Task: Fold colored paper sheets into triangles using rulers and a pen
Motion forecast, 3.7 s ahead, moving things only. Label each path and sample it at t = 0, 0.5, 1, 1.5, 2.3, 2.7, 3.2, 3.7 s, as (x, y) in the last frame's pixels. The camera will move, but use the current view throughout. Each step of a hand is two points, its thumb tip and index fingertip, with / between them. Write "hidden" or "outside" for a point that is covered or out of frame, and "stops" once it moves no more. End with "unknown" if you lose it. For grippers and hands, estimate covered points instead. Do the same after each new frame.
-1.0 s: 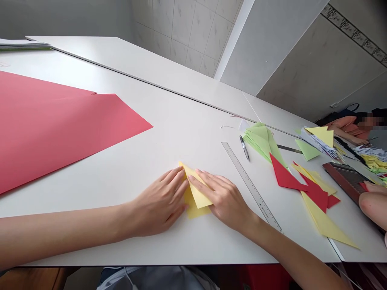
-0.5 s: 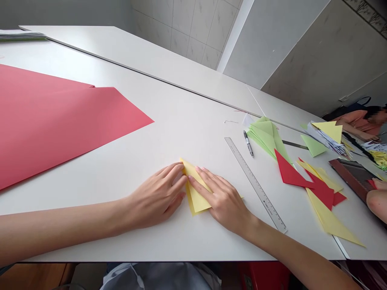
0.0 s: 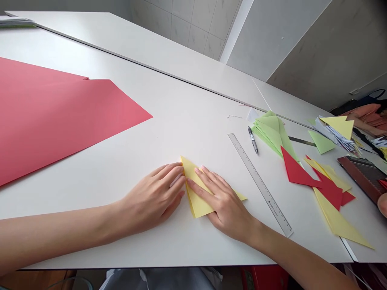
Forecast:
yellow square paper sheet: (203, 193) (205, 192) (206, 191) (206, 192) (206, 189) (206, 194) (211, 184) (210, 178)
left hand: (183, 190)/(187, 184) (185, 189)/(193, 166) (191, 199)/(195, 168) (192, 198)/(197, 167) (194, 206)/(202, 169) (187, 192)/(197, 174) (188, 179)/(189, 179) (185, 174)/(183, 169)
right hand: (213, 203)/(188, 181) (207, 206)/(190, 182) (195, 218)/(190, 182) (199, 210)/(191, 182) (191, 226)/(198, 167) (198, 233)/(197, 170) (213, 198)/(208, 178) (222, 172)/(237, 178)

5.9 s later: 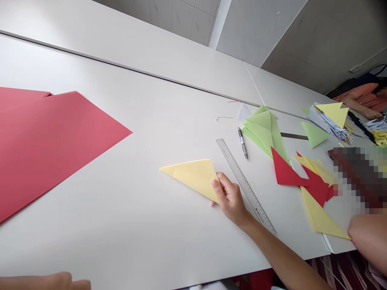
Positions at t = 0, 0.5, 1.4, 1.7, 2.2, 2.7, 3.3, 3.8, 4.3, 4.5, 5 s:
yellow square paper sheet: (196, 176) (194, 181) (193, 183) (194, 190) (193, 192) (183, 196) (181, 208) (178, 205) (177, 196) stops
clear plastic ruler: (244, 183) (244, 183) (244, 183) (244, 183) (243, 183) (250, 222) (223, 197) (217, 197) stops
right hand: (213, 184)/(208, 188) (208, 188)/(206, 188) (210, 184)/(204, 199) (213, 179)/(207, 186) (233, 188)/(238, 169) (251, 263)/(256, 233) (238, 216)/(224, 198) (217, 205)/(208, 186) (220, 206)/(206, 189) stops

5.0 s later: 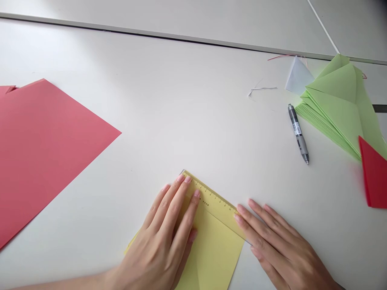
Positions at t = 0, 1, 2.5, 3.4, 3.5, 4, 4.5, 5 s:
yellow square paper sheet: (189, 240) (201, 234) (203, 231) (202, 234) (199, 234) (195, 241) (194, 246) (193, 254)
clear plastic ruler: (249, 229) (266, 230) (272, 231) (271, 231) (270, 232) (273, 242) (275, 256) (266, 259)
left hand: (187, 227)/(203, 198) (195, 225)/(220, 202) (195, 221)/(223, 203) (205, 244)/(222, 205) (205, 246)/(223, 207) (207, 250)/(232, 220) (207, 254)/(230, 223) (205, 258)/(229, 229)
right hand: (259, 244)/(236, 221) (265, 242)/(258, 219) (266, 241)/(262, 224) (267, 244)/(261, 224) (268, 243)/(261, 224) (267, 245)/(263, 230) (266, 244)/(260, 230) (265, 244)/(256, 234)

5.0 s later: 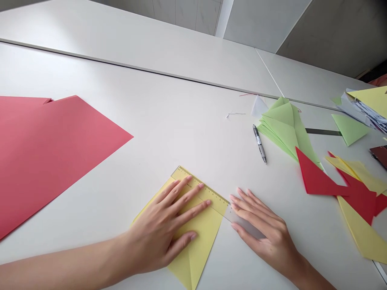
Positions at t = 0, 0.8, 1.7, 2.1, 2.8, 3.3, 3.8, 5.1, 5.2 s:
yellow square paper sheet: (184, 226) (181, 224) (182, 220) stops
clear plastic ruler: (233, 216) (231, 212) (227, 213) stops
gray and black pen: (259, 143) (261, 141) (208, 149) (210, 150) (210, 151) (209, 151) (209, 152) (210, 151) (211, 149)
right hand: (239, 221)/(231, 210) (262, 168)/(259, 169) (183, 160)/(189, 165) (185, 160)/(192, 168) (185, 161)/(192, 168) (184, 161)/(192, 169) (184, 162)/(192, 170) (185, 160)/(193, 168) (187, 158)/(192, 165)

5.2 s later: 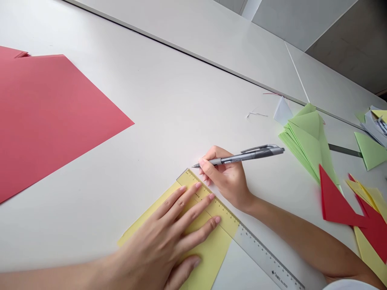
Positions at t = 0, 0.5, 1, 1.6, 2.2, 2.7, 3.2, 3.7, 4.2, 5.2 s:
yellow square paper sheet: (184, 235) (185, 248) (188, 255) (178, 227) (183, 252) (194, 250) (196, 254) (197, 247) (198, 242) (197, 243)
clear plastic ruler: (242, 237) (248, 245) (245, 235) (267, 246) (245, 257) (239, 229) (249, 248) (251, 249) (248, 245) (249, 246)
gray and black pen: (238, 158) (293, 267) outside outside outside outside outside outside (267, 278) (268, 285)
left hand: (193, 251)/(220, 222) (199, 255)/(224, 223) (194, 249)/(222, 223) (210, 239)/(194, 196) (180, 238)/(179, 236) (209, 244)/(202, 227) (208, 248)/(205, 215) (207, 247)/(210, 204) stops
right hand: (201, 161)/(206, 172) (256, 232)/(248, 229) (271, 272)/(268, 278) outside outside (253, 264)/(250, 281) (260, 272)/(249, 283) (262, 277)/(249, 280) (264, 277)/(248, 274) (264, 276)/(248, 275)

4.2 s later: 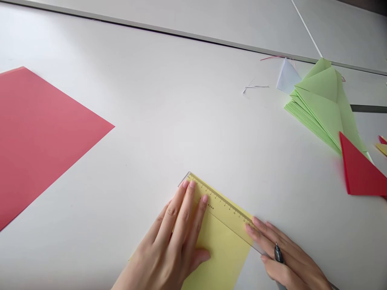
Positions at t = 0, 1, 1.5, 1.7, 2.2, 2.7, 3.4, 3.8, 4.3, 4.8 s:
yellow square paper sheet: (198, 243) (197, 244) (199, 243) (199, 240) (199, 246) (199, 249) (208, 241) stops
clear plastic ruler: (256, 238) (257, 239) (259, 236) (259, 234) (261, 239) (260, 240) (266, 236) (268, 234) (272, 237) (272, 237)
gray and black pen: (280, 270) (282, 276) (285, 289) (284, 289) outside (287, 283) outside outside outside outside
left hand: (209, 245)/(206, 202) (210, 245)/(207, 200) (211, 244)/(212, 202) (211, 242)/(219, 205) (212, 246)/(219, 206) (213, 251)/(218, 206) (210, 239)/(222, 205) (210, 240)/(223, 204) (209, 238)/(225, 206) (206, 236)/(226, 213)
right hand: (277, 270)/(259, 265) (277, 268)/(260, 266) (279, 267)/(266, 272) (277, 261)/(264, 270) (278, 263)/(264, 266) (277, 264)/(264, 269) (273, 253)/(272, 266) (273, 252)/(284, 272) (274, 250)/(287, 273) (281, 252)/(283, 275)

